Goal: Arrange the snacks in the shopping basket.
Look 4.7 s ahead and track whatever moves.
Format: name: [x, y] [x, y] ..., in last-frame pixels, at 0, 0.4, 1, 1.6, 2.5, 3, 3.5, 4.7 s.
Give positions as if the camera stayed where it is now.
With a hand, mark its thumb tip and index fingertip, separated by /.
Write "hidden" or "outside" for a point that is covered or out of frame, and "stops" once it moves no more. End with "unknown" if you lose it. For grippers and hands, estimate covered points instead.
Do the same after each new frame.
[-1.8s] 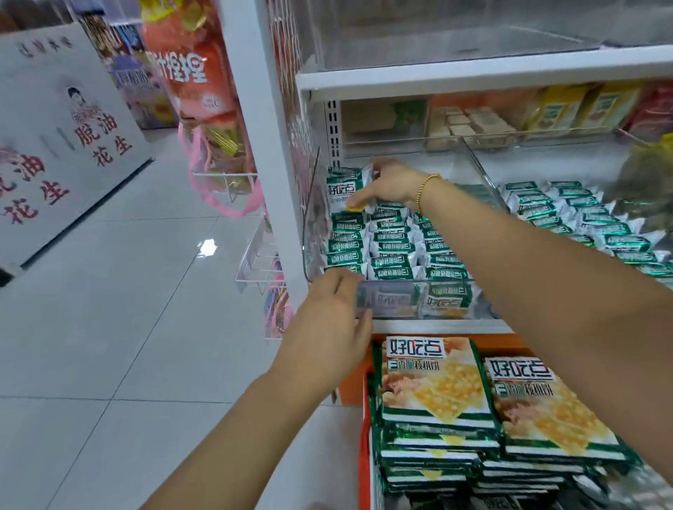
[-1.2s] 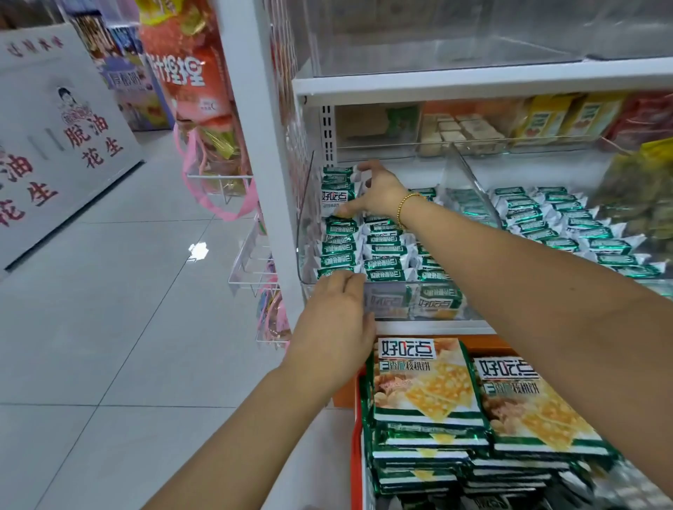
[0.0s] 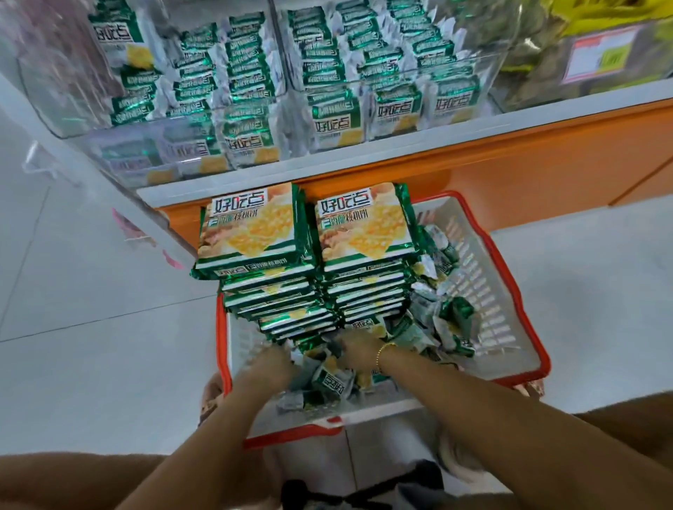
small green-white biscuit packets: hidden hidden [340, 339] [267, 236] [142, 53] [104, 22] [125, 72] [114, 65]
left hand: [294, 366]/[286, 366] [298, 370]/[287, 366] [276, 346]/[297, 321] [239, 266]/[231, 184] [161, 92]/[142, 50] [125, 119]/[130, 105] [123, 123]/[119, 83] [117, 132]/[122, 120]
right hand: [339, 362]/[341, 354] [331, 376]/[332, 360] [346, 341]/[355, 330] [286, 235]/[233, 231] [134, 73]/[145, 47] [73, 45]/[133, 36] [120, 92]/[158, 44] [108, 39]/[120, 37]

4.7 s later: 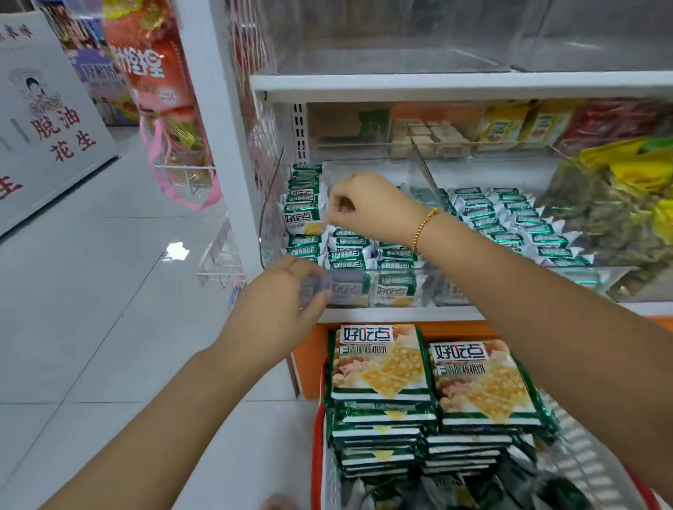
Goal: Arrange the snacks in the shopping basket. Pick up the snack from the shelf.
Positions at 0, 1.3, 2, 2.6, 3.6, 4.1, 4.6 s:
small green-white biscuit packets: hidden hidden [452, 492] outside [389, 326] [326, 268] [312, 212]
left hand: [328, 284]/[329, 274] outside [399, 507]/outside [400, 498]/[400, 509] [418, 356]/[393, 337] [344, 300]/[325, 252] [307, 271]/[299, 254]
right hand: [329, 216]/[333, 213] [449, 493]/[481, 504] [459, 509]/[469, 497] outside [407, 326]/[388, 321] [338, 292]/[316, 241] [302, 223]/[315, 210]

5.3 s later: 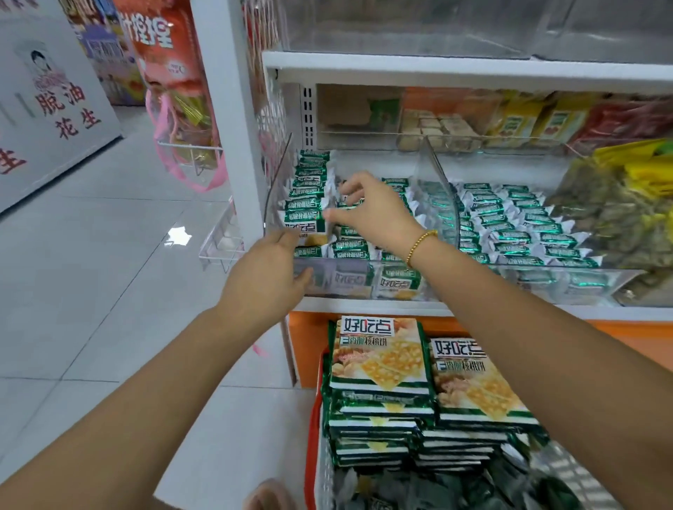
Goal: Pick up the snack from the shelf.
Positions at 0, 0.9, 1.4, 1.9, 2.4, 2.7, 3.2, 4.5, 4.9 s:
small green-white biscuit packets: hidden outside outside outside outside [486, 454] [444, 345] [392, 251] [343, 212]
left hand: [309, 263]/[301, 227] outside unknown
right hand: [321, 212]/[339, 194] outside/[467, 502] outside/[433, 494] outside [504, 491]/[475, 482] [522, 446]/[456, 421] [483, 350]/[437, 326] [422, 271]/[408, 264] [349, 234]/[355, 230]

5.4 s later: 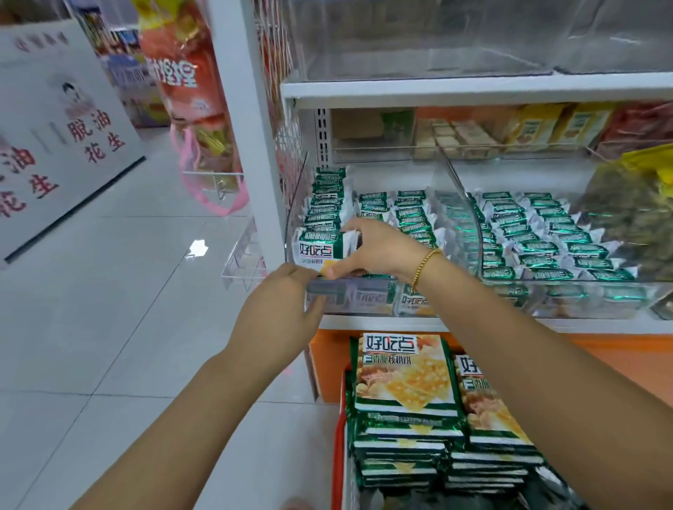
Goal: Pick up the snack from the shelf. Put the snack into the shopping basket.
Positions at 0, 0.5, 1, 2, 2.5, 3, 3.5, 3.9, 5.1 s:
small green-white biscuit packets: [323, 250] [321, 261] [319, 260] [320, 266] stops
large green walnut biscuit pack: [405, 376] [405, 376] [405, 376] [399, 367] [394, 368] [478, 363] [416, 354] [425, 366] outside
large green walnut biscuit pack: hidden hidden hidden [416, 424] [416, 424] [414, 409] [402, 425] [449, 468] hidden
left hand: [320, 287]/[322, 264] [339, 300]/[338, 265] [338, 309]/[337, 285] [355, 347]/[373, 379] [346, 354]/[362, 382] [403, 393]/[377, 401] [366, 371]/[378, 385] [382, 390]/[402, 406] unknown
right hand: [320, 273]/[338, 225] [335, 265]/[352, 251] [338, 248]/[340, 264] [430, 370]/[438, 367] [424, 369]/[427, 369] [511, 365]/[492, 365] [465, 359]/[446, 351] [484, 389]/[449, 376] unknown

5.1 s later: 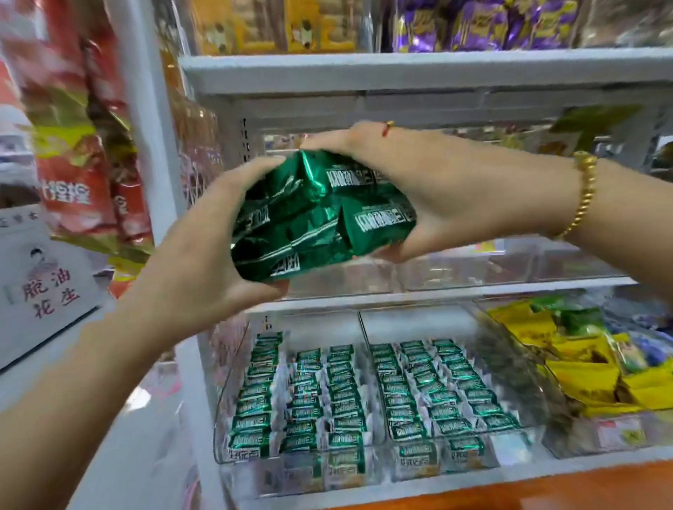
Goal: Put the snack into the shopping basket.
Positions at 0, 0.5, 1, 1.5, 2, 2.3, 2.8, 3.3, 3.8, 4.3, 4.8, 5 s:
large green walnut biscuit pack: [326, 233] [316, 192] [324, 208] [330, 221] [328, 228] stops
large green walnut biscuit pack: [316, 184] [295, 163] hidden hidden hidden hidden hidden hidden hidden hidden hidden hidden
large green walnut biscuit pack: hidden hidden hidden hidden hidden hidden outside outside outside outside outside [439, 490]
left hand: [293, 289]/[288, 168] [280, 203]/[263, 181] [293, 228]/[285, 238] [287, 236]/[288, 224] [287, 266]/[271, 288] outside outside outside outside outside outside outside/[351, 484]
right hand: [365, 252]/[313, 146] [322, 199]/[303, 158] unknown

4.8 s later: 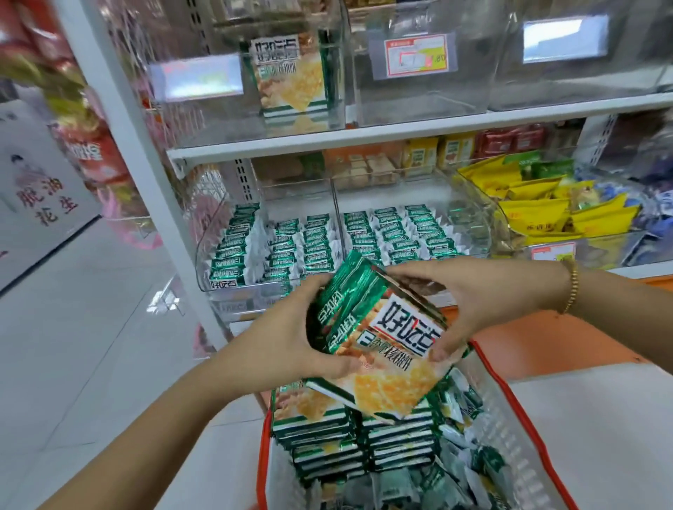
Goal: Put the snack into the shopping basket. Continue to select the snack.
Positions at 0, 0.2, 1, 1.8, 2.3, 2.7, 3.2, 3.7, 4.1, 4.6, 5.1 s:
large green walnut biscuit pack: [387, 347] [371, 302] outside [282, 74] stops
large green walnut biscuit pack: [345, 294] [348, 252] outside [264, 30] hidden hidden hidden hidden hidden hidden hidden
large green walnut biscuit pack: [305, 405] [305, 405] [305, 405] [305, 405] [305, 405] [305, 405] [312, 395] [357, 352] [370, 355] [373, 349] [356, 352]
left hand: [361, 362]/[348, 288] [285, 353]/[295, 279] [218, 59]/[159, 10] [208, 82]/[191, 37] [275, 163]/[238, 192] [307, 356]/[288, 347] [283, 411]/[282, 421] [294, 406]/[296, 410] [307, 417]/[307, 426] [313, 400]/[312, 418] [317, 403]/[315, 408]
right hand: [425, 355]/[376, 269] [405, 337]/[372, 230] [271, 3]/outside [287, 52]/[268, 29] [261, 90]/[298, 85] [373, 329]/[380, 320] [339, 391]/[346, 396] [375, 345]/[378, 343] [385, 347]/[384, 347] [388, 338]/[386, 338] [375, 342]/[375, 338]

